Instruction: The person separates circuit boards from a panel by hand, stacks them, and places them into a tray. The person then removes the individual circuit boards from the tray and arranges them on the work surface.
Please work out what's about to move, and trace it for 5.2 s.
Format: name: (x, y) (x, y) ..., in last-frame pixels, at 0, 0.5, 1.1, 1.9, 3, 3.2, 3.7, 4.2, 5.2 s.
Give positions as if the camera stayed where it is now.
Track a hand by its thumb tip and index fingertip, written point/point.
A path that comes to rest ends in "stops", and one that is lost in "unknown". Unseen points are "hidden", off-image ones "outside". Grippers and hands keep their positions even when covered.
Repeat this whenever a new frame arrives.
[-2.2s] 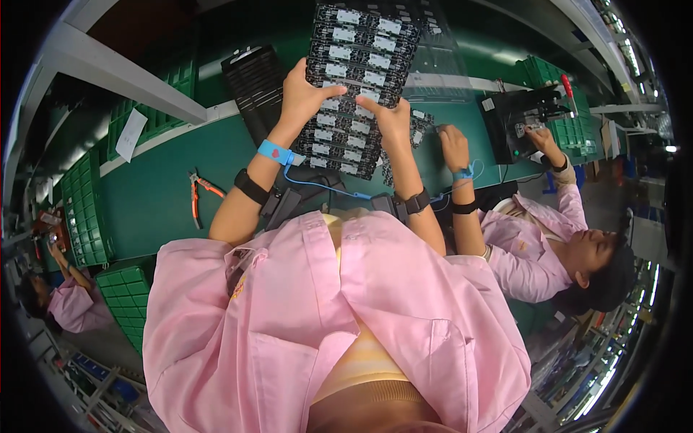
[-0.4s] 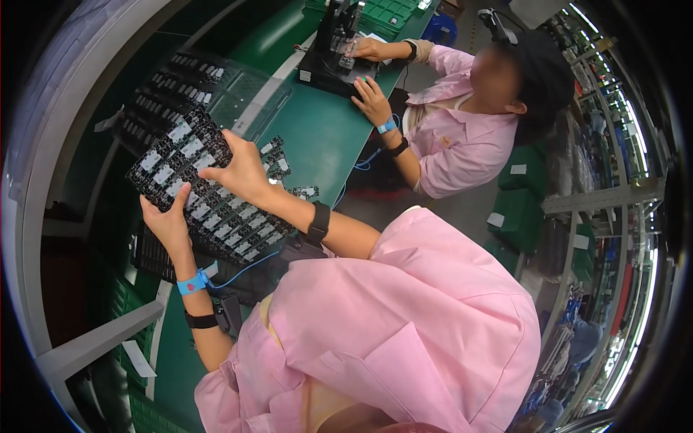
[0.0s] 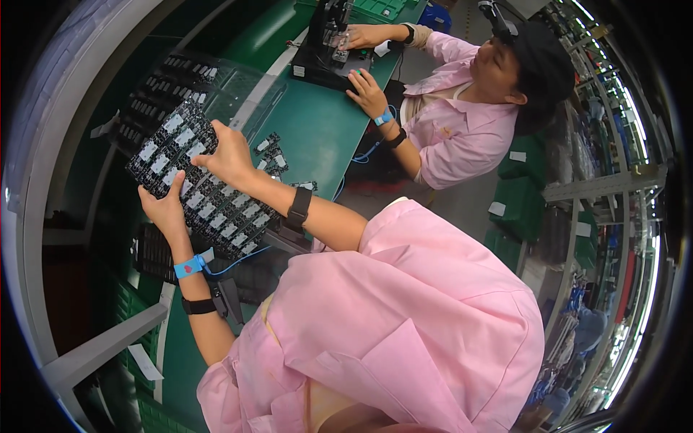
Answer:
black circuit board strip: (217, 173) (214, 174) (201, 170) (205, 165) (227, 152) (244, 149) (215, 173) (234, 206) (352, 183)
black circuit board strip: (186, 198) (186, 198) (162, 202) (165, 195) (147, 229) (134, 247) (185, 264) hidden hidden
left hand: (179, 174)/(156, 171) (182, 169)/(157, 160) (160, 168)/(132, 169) (181, 195)/(163, 182) (167, 227)/(149, 227) (154, 274)/(142, 272) (195, 285)/(186, 281) (175, 187)/(174, 192) (217, 76)/(215, 74)
right hand: (197, 164)/(214, 143) (198, 158)/(210, 120) (176, 153)/(180, 124) (192, 133)/(198, 109) (219, 162)/(220, 144) (241, 164)/(239, 146) (262, 185)/(238, 170) (256, 210)/(240, 191) (339, 144)/(335, 149)

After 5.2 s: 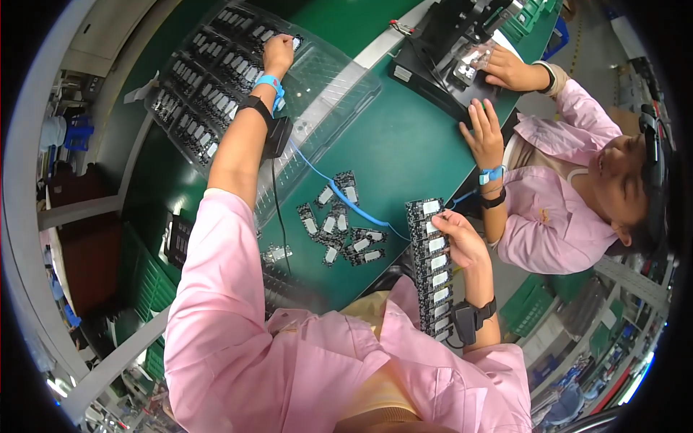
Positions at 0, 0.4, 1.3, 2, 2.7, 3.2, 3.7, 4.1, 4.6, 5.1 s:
black circuit board strip: (431, 268) (385, 237) (373, 270) (332, 256) (349, 282) (344, 274) (316, 260) (337, 254) (345, 273) (316, 262)
left hand: (292, 40)/(289, 36) (350, 109)/(353, 120) (233, 145)/(231, 145) (267, 183)/(272, 180) (243, 156)/(235, 152) (237, 169)/(231, 164) (273, 203)/(272, 202) (221, 172)/(219, 168) (238, 162)/(226, 156) (284, 207)/(281, 212)
right hand: (435, 211)/(428, 213) (370, 175)/(367, 175) (370, 228)/(365, 224) (311, 233)/(318, 211) (342, 255)/(336, 242) (346, 270)/(340, 252) (297, 233)/(299, 228) (326, 234)/(326, 228) (337, 258)/(338, 253) (291, 243)/(297, 222)

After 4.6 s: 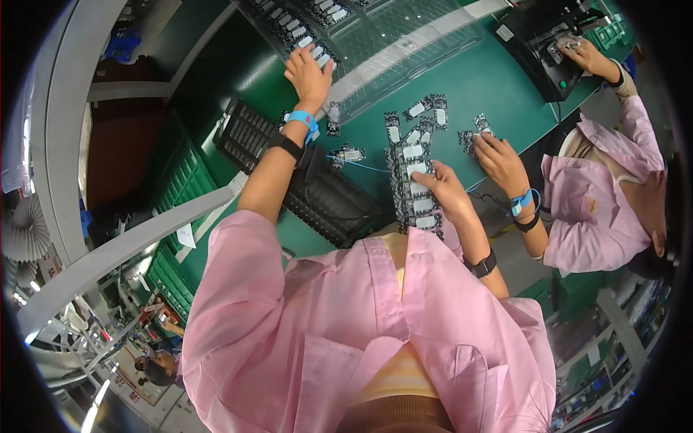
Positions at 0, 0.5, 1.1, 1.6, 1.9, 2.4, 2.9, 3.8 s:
black circuit board strip: (417, 189) (396, 166) (399, 208) (405, 184) (403, 170) (382, 146) (397, 152) (388, 150)
left hand: (331, 56)/(319, 48) (384, 98)/(373, 107) (341, 72)/(334, 59) (322, 83)/(331, 70) (332, 82)/(337, 73) (358, 82)/(352, 93) (346, 78)/(342, 71) (362, 84)/(357, 101)
right hand: (415, 171)/(414, 168) (380, 136)/(387, 120) (401, 205)/(393, 195) (408, 177)/(403, 163) (405, 159)/(400, 150) (373, 123)/(372, 124) (399, 141)/(400, 134) (379, 135)/(384, 127)

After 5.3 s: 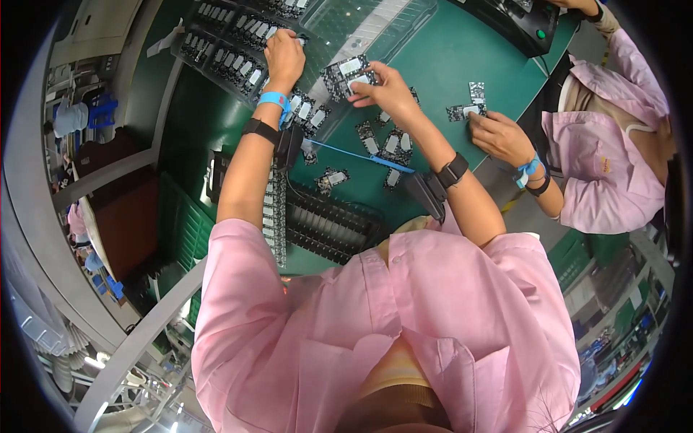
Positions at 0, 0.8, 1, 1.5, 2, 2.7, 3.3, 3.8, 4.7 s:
black circuit board strip: (349, 79) (341, 80) (340, 80) (317, 60) hidden hidden hidden hidden hidden
black circuit board strip: (275, 206) (275, 206) (275, 206) (275, 206) (270, 219) (428, 189) (405, 196) (451, 184) (411, 173)
left hand: (299, 38)/(289, 30) (302, 40)/(297, 51) (306, 44)/(297, 51) (233, 173)/(221, 171) (286, 217)/(252, 206) (372, 139)/(361, 104) (315, 98)/(319, 120) (324, 57)/(314, 53) (364, 91)/(359, 115)
right hand: (351, 84)/(354, 77) (339, 78)/(344, 66) (340, 80)/(347, 63) (318, 58)/(320, 40) (410, 144)/(406, 133) (423, 179)/(416, 149) (384, 151)/(382, 126) (450, 158)/(446, 146) (392, 149)/(393, 145)

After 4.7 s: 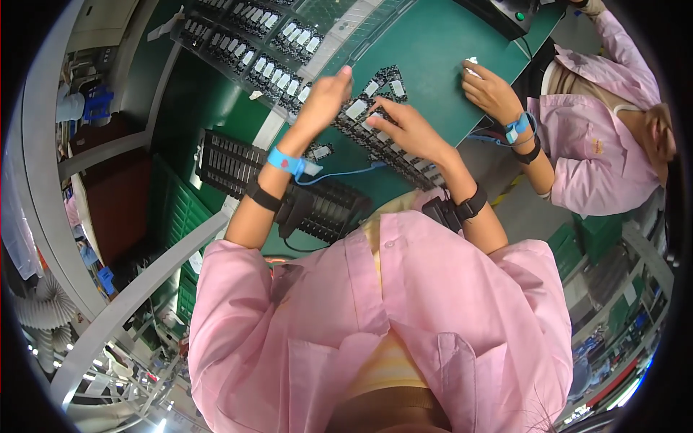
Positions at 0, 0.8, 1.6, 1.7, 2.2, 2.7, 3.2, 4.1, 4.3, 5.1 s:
black circuit board strip: (390, 143) (387, 148) (406, 189) (407, 186) (433, 182) (398, 168) (409, 167) (437, 161) (420, 118) (406, 103)
left hand: (347, 69)/(341, 92) (248, 360)/(258, 367) (368, 119)/(360, 133) (375, 115)/(365, 137) (327, 54)/(319, 57) (224, 191)/(259, 170) (389, 81)/(374, 97) (319, 9)/outside (336, 4)/outside outside
right hand: (372, 121)/(373, 118) (366, 127)/(365, 110) (380, 155)/(384, 141) (386, 153)/(389, 146) (417, 138)/(413, 139) (375, 143)/(376, 138) (383, 126)/(385, 123) (437, 142)/(434, 127) (416, 99)/(418, 86) (400, 72)/(402, 71)

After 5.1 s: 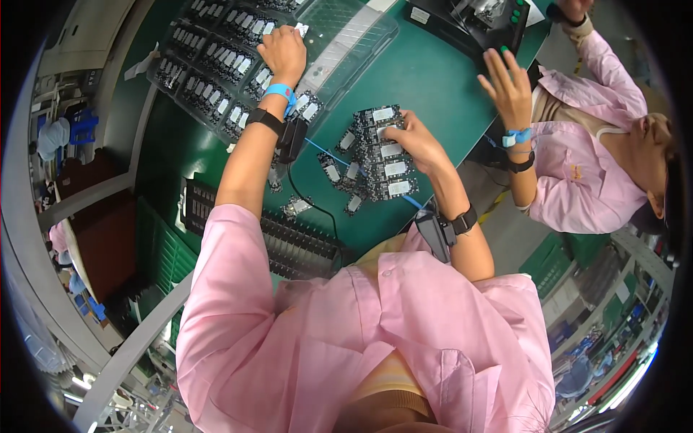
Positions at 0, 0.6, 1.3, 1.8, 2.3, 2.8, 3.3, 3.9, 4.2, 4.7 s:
black circuit board strip: (386, 154) (349, 132) (359, 134) (351, 119) (364, 124) (366, 126) (367, 132) (378, 110) (354, 104) (370, 108)
left hand: (300, 32)/(291, 31) (337, 71)/(329, 92) (310, 55)/(308, 42) (352, 73)/(343, 77) (311, 45)/(309, 54) (360, 78)/(356, 82) (363, 79)/(357, 93) (339, 46)/(329, 44) (351, 75)/(344, 91) (283, 50)/(288, 65)
right hand: (379, 122)/(381, 118) (342, 99)/(344, 95) (364, 114)/(361, 112) (344, 96)/(356, 92) (357, 104)/(366, 106) (364, 111)/(370, 105) (363, 121)/(375, 119) (377, 110)/(381, 100) (351, 108)/(359, 95) (363, 107)/(367, 97)

